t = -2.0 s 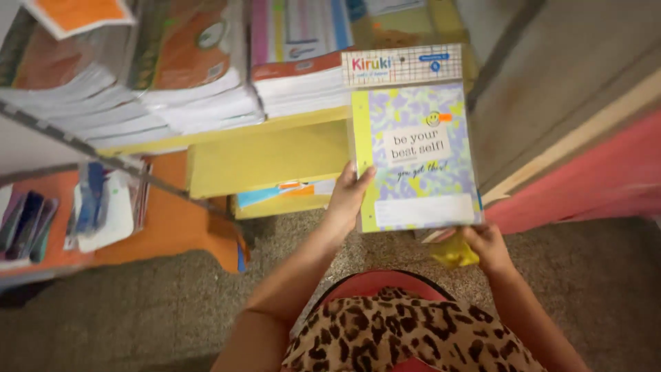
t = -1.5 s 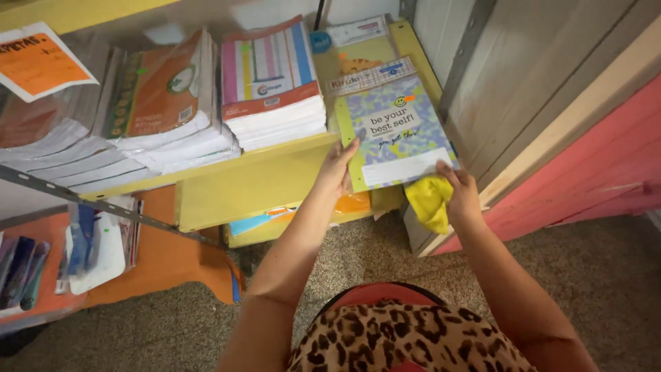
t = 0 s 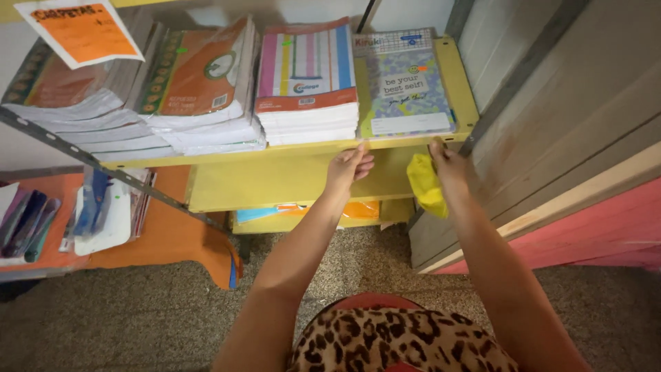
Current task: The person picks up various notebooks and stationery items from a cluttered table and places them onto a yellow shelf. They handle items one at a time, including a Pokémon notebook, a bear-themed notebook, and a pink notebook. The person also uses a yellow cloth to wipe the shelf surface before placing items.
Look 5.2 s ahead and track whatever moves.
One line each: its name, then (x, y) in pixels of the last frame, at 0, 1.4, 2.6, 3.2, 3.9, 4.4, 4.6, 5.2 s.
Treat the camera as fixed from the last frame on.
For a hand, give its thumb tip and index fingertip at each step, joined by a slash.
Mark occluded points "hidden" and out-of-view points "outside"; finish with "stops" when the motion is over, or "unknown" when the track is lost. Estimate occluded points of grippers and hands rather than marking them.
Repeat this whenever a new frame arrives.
yellow cloth: (426, 185) (354, 257) stops
left hand: (363, 143)/(365, 152) (271, 260)/(271, 254) (204, 318)/(198, 314) outside outside outside outside outside
right hand: (427, 146)/(434, 157) (375, 210)/(377, 200) (317, 237)/(319, 207) (172, 278)/(164, 250) (35, 364)/(16, 344) outside outside outside

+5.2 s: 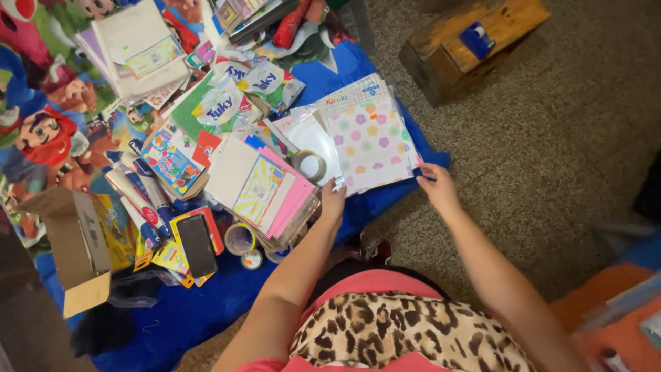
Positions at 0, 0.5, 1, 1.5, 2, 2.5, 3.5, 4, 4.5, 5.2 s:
white flower-patterned notebook pack: (369, 136) (365, 140) (367, 136) (409, 133) (537, 212) outside outside outside outside outside
left hand: (346, 183)/(333, 176) (354, 190)/(344, 192) (346, 188)/(342, 184) (367, 190)/(364, 184) (452, 227)/(453, 212) (500, 343)/(510, 327) outside outside outside outside
right hand: (417, 176)/(422, 163) (402, 180)/(416, 172) (412, 171)/(415, 163) (455, 190)/(460, 181) (526, 297)/(538, 286) outside outside outside outside outside

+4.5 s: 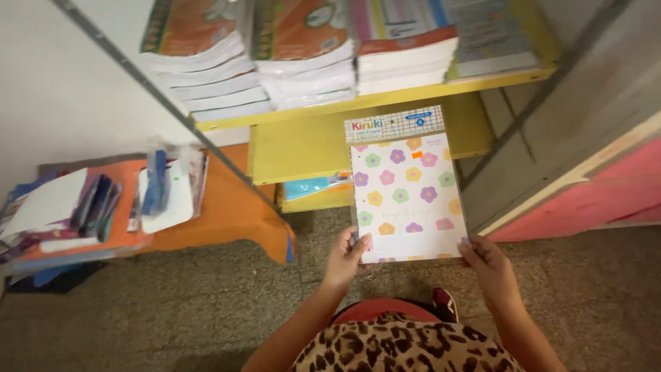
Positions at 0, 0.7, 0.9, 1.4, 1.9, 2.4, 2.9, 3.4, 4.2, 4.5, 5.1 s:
white flower-patterned notebook pack: (405, 185) (585, 121) (572, 113) (514, 68) (511, 44) (505, 29) (490, 47) (490, 47) (490, 47) (490, 47) hidden
left hand: (368, 235)/(369, 232) (496, 186)/(494, 185) (490, 174)/(474, 170) (452, 114)/(441, 118) (466, 113)/(454, 110) (457, 91)/(458, 105) (443, 108)/(441, 120) (382, 187)/(377, 190) (356, 257)/(351, 258) (369, 301)/(355, 310) (356, 300)/(344, 308)
right hand: (463, 246)/(458, 241) (607, 193)/(596, 188) (593, 183)/(586, 174) (543, 116)/(538, 111) (530, 102)/(537, 88) (521, 84)/(535, 72) (525, 103)/(541, 88) (495, 166)/(500, 143) (423, 199)/(413, 170) (414, 222)/(399, 192) (394, 234)/(381, 209)

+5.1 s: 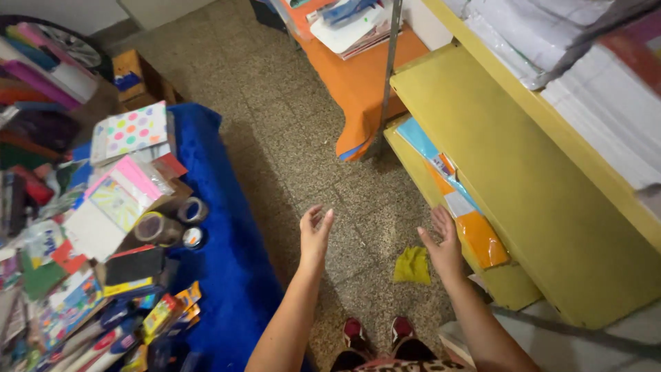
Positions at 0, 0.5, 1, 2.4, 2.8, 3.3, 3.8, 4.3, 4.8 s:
yellow cloth: (412, 266) (412, 266) (412, 266) (405, 271) (406, 271) (400, 264) (383, 254) (374, 252) (367, 239)
left hand: (332, 212)/(322, 207) (354, 213)/(346, 210) (359, 224)/(351, 222) (362, 249)/(357, 250) (363, 249)/(359, 250) (356, 248)/(353, 248) (343, 244)/(340, 245) (339, 242)/(335, 242) (330, 235)/(329, 232)
right hand: (418, 229)/(443, 205) (411, 224)/(427, 211) (412, 248)/(421, 238) (395, 284)/(397, 269) (395, 287)/(401, 269) (394, 278)/(400, 259) (377, 274)/(384, 252) (364, 274)/(373, 248) (361, 274)/(367, 235)

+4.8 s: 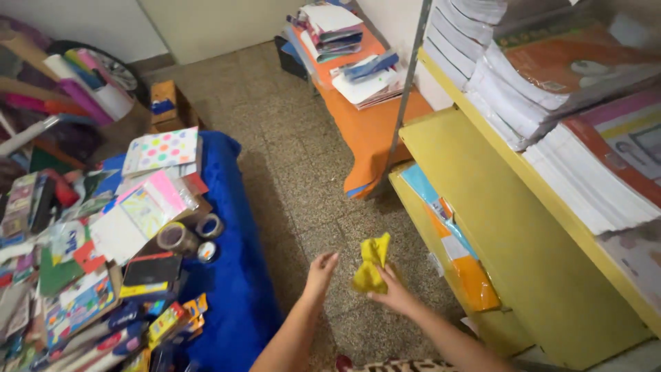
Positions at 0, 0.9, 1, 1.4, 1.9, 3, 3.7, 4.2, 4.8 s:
yellow cloth: (372, 263) (352, 260) (350, 258) (339, 281) (346, 287) (367, 290) (430, 252) (497, 252) (538, 301)
left hand: (338, 255)/(337, 252) (343, 277)/(338, 267) (333, 272)/(334, 268) (329, 273)/(332, 266) (348, 301)/(332, 254) (345, 274)/(340, 271) (378, 251)/(363, 223) (427, 240)/(420, 211) (448, 247)/(456, 221)
right hand: (365, 296)/(373, 259) (351, 299)/(356, 256) (351, 296)/(365, 251) (343, 296)/(356, 270) (363, 286)/(359, 274) (390, 284)/(386, 275) (449, 249)/(450, 238) (517, 264)/(521, 264) (530, 315)/(536, 315)

